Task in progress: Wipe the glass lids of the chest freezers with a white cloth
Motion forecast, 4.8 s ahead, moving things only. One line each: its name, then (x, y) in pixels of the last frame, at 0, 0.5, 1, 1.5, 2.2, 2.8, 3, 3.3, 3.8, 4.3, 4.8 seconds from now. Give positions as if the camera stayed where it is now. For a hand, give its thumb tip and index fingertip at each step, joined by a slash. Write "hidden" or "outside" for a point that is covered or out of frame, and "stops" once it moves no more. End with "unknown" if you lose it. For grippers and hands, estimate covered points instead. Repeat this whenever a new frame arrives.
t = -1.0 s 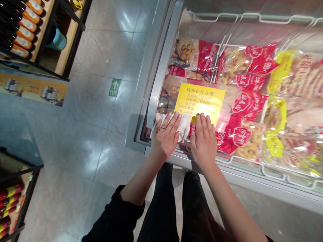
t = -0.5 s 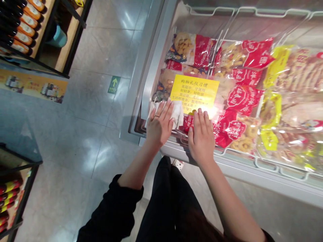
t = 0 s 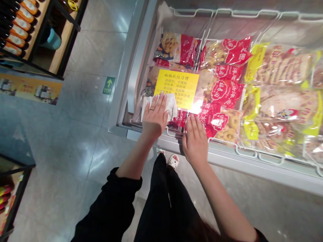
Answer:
white cloth: (159, 108) (165, 113) (163, 115) (173, 127) (178, 116) (185, 120) (201, 127) (194, 126) (206, 130) (219, 137) (246, 133)
left hand: (165, 112)/(166, 95) (171, 118)/(173, 102) (147, 110)/(148, 95) (148, 115)/(151, 99) (153, 118)/(159, 104) (155, 120)/(162, 107) (156, 121)/(164, 108) (158, 122)/(163, 108) (184, 124)/(187, 109) (182, 124)/(185, 109) (182, 125)/(184, 110)
right hand: (186, 134)/(189, 115) (187, 135)/(192, 116) (167, 130)/(165, 113) (164, 131)/(162, 118) (169, 122)/(170, 107) (177, 124)/(177, 108) (191, 131)/(195, 115) (186, 130)/(186, 115) (194, 135)/(194, 120) (209, 142)/(207, 127) (231, 138)/(233, 122)

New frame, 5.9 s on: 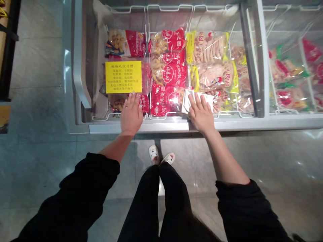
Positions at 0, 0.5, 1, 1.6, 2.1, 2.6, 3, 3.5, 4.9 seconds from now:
white cloth: (197, 104) (191, 103) (187, 102) (189, 101) (184, 103) (195, 105) (200, 108) (207, 109) (217, 95)
left hand: (139, 107)/(140, 94) (139, 107)/(140, 94) (139, 107)/(140, 93) (139, 106)/(139, 94) (145, 110)/(147, 96) (178, 106)/(178, 93) (180, 108)/(181, 93) (180, 110)/(183, 94) (179, 109)/(180, 96)
right hand: (190, 109)/(189, 95) (184, 110)/(180, 97) (181, 108)/(177, 95) (182, 108)/(177, 96) (180, 109)/(173, 96) (190, 111)/(184, 99) (195, 114)/(189, 101) (200, 115)/(194, 102) (209, 103)/(204, 91)

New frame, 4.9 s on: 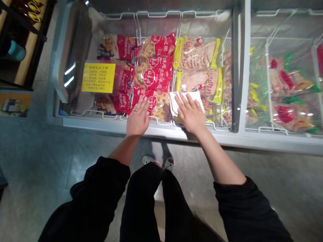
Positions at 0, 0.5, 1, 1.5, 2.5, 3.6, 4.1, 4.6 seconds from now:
white cloth: (186, 104) (187, 108) (194, 112) (196, 117) (209, 121) (220, 120) (229, 119) (232, 111)
left hand: (146, 113)/(150, 101) (146, 113)/(149, 101) (146, 113)/(150, 101) (147, 113)/(149, 101) (172, 113)/(175, 100) (172, 113)/(174, 101) (179, 119)/(185, 107) (170, 115)/(173, 101)
right hand: (178, 111)/(175, 98) (180, 113)/(177, 101) (186, 118)/(182, 105) (188, 122)/(185, 108) (199, 126)/(199, 112) (208, 126)/(210, 111) (219, 125)/(222, 109) (221, 116)/(225, 101)

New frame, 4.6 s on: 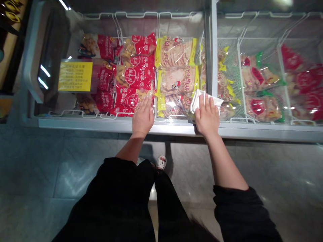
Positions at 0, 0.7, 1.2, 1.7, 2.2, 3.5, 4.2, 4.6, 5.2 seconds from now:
white cloth: (206, 104) (196, 106) (190, 106) (187, 110) (173, 124) (216, 129) (204, 129) (200, 130) (173, 128)
left hand: (149, 110)/(151, 97) (156, 113)/(160, 102) (150, 110)/(152, 96) (151, 111)/(155, 99) (156, 115)/(161, 104) (159, 119)/(167, 108) (157, 118)/(164, 106) (156, 116)/(163, 105) (139, 112)/(146, 98)
right hand: (197, 109)/(200, 95) (186, 111)/(188, 97) (180, 112)/(181, 98) (177, 115)/(180, 102) (168, 129)/(166, 118) (207, 133)/(209, 121) (192, 133)/(195, 122) (190, 135)/(191, 124) (163, 134)/(164, 122)

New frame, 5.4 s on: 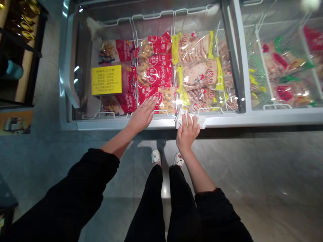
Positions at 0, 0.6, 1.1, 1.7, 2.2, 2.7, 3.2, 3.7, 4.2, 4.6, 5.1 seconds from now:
white cloth: (190, 122) (174, 122) (174, 122) (165, 122) (168, 121) (167, 122) (165, 122) (160, 122) (155, 123) (132, 123) (132, 122)
left hand: (152, 113)/(159, 102) (148, 115)/(153, 102) (148, 115)/(153, 104) (148, 115)/(153, 104) (148, 115)/(153, 104) (145, 113)/(150, 102) (131, 113)/(137, 101) (112, 117)/(117, 106) stops
right hand: (181, 126)/(183, 115) (166, 127)/(168, 116) (166, 128)/(168, 116) (159, 127)/(158, 117) (159, 126)/(160, 116) (159, 127)/(161, 116) (155, 126)/(159, 116) (152, 128)/(155, 117) (146, 130)/(148, 119) (125, 129)/(125, 119) (125, 127)/(127, 116)

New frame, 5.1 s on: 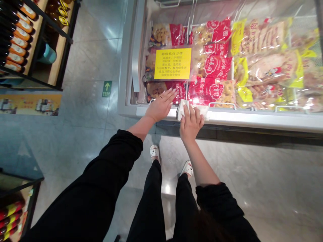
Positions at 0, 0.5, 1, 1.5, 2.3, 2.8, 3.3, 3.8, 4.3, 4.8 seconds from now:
white cloth: (192, 112) (194, 111) (191, 111) (182, 113) (159, 112) (162, 113) (163, 111) (150, 106) (143, 101) (142, 94)
left hand: (171, 103)/(179, 93) (146, 111)/(156, 103) (145, 107)/(153, 96) (145, 108)/(152, 98) (144, 109)/(151, 97) (145, 109)/(152, 98) (121, 99)/(115, 85) (123, 101)/(118, 87) (123, 101)/(119, 87) (123, 101)/(121, 88)
right hand: (184, 117)/(185, 106) (184, 115)/(188, 105) (183, 115)/(187, 106) (174, 117)/(177, 108) (151, 118)/(149, 108) (154, 118)/(154, 109) (154, 117)/(157, 107) (144, 112)/(145, 102) (137, 106)/(138, 96) (135, 100)/(137, 87)

